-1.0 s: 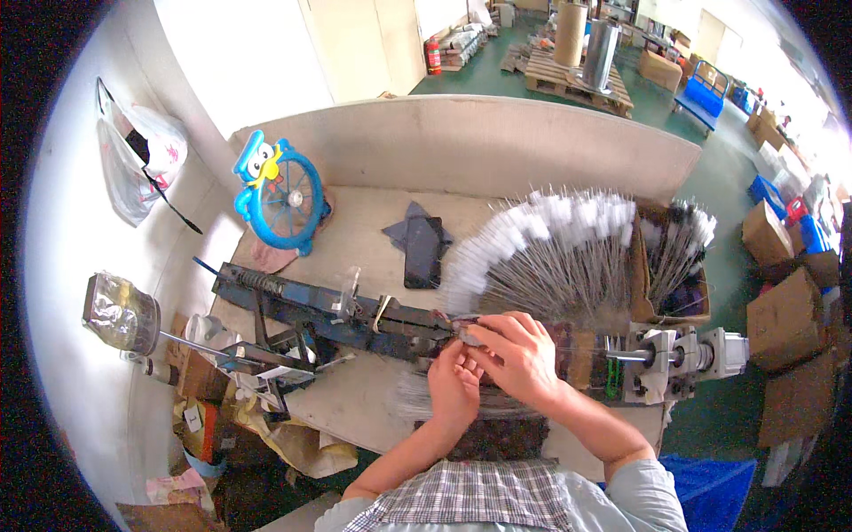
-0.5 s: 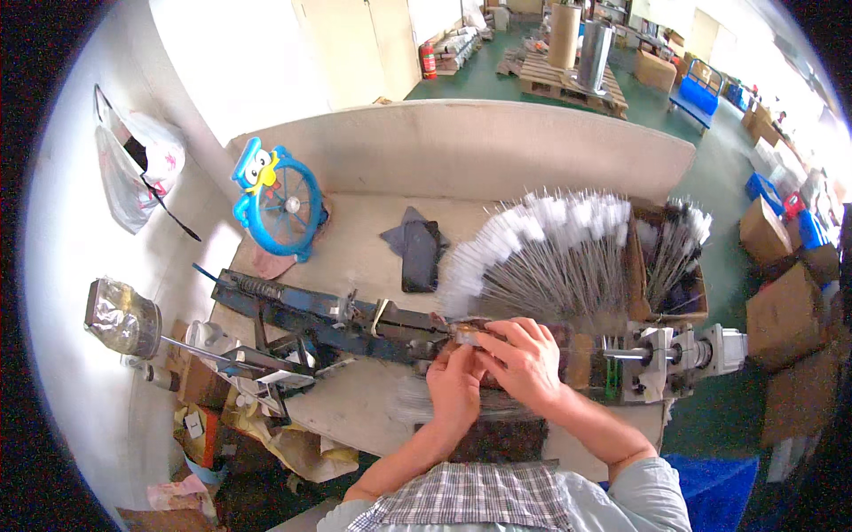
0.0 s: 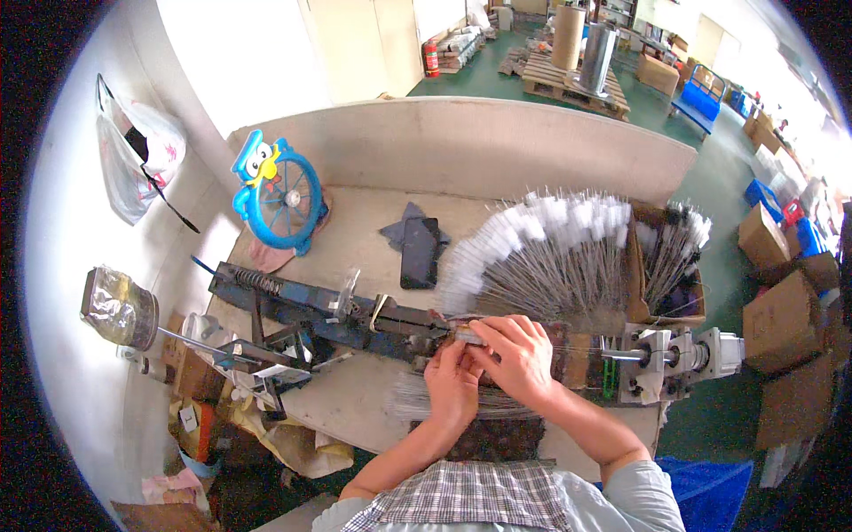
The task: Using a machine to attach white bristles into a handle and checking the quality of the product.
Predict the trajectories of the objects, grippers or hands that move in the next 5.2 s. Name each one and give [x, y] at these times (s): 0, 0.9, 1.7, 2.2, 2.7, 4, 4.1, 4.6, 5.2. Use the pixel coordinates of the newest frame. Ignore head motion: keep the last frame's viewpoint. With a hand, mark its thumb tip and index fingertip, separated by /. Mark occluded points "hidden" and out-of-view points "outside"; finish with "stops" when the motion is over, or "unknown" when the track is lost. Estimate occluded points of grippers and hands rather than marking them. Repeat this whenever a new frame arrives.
thin bare metal wire: hidden hidden hidden hidden [618, 365] [534, 324] [527, 337] stops
white machine lever handle: hidden hidden [457, 372] [457, 372] [457, 372] [401, 358] [401, 359] [403, 362] [455, 369]
small yellow bristle clamp: [467, 328] [468, 333] [476, 353] stops
left hand: [460, 345]/[464, 338] [413, 342]/[462, 334] [269, 393]/[284, 393] [298, 397]/[308, 393] [417, 374]/[424, 363] [384, 353]/[417, 363] [387, 356]/[414, 363] [387, 348]/[420, 370] [462, 370]/[460, 368]
right hand: [478, 350]/[479, 327] [514, 360]/[507, 349] [521, 401]/[522, 393] [552, 401]/[543, 395] [640, 390]/[638, 379] [589, 344]/[587, 335] [585, 355]/[584, 350] [454, 335]/[460, 335] [478, 340]/[478, 336]

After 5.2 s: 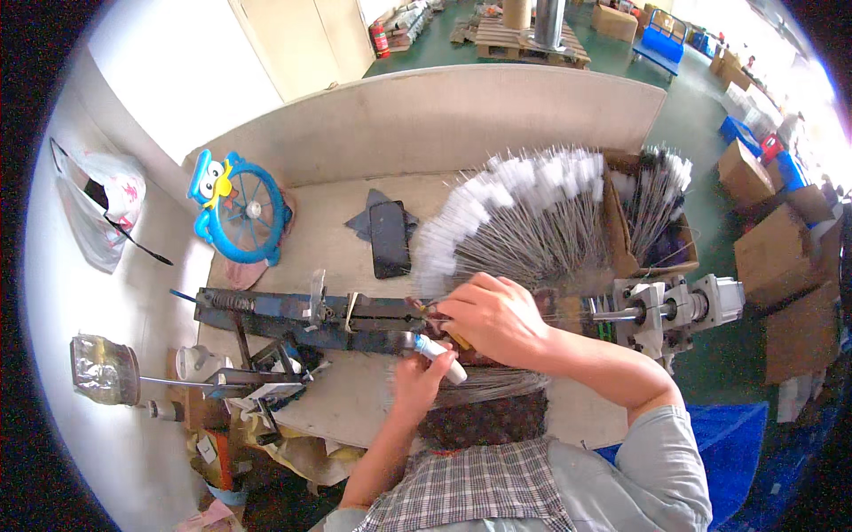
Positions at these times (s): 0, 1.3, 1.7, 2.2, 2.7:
small yellow bristle clamp: [459, 338] [495, 350] [508, 326] [451, 306] [460, 318]
small tuft of white bristles: hidden [375, 370] [486, 323] [443, 318] [442, 320]
left hand: [449, 356]/[447, 353] [385, 385]/[387, 384] [481, 331]/[488, 331] [442, 330]/[450, 330] [418, 327]/[446, 324]
right hand: [456, 326]/[456, 321] [500, 348]/[494, 335] [521, 329]/[518, 316] [466, 310]/[470, 299] [458, 326]/[459, 309]

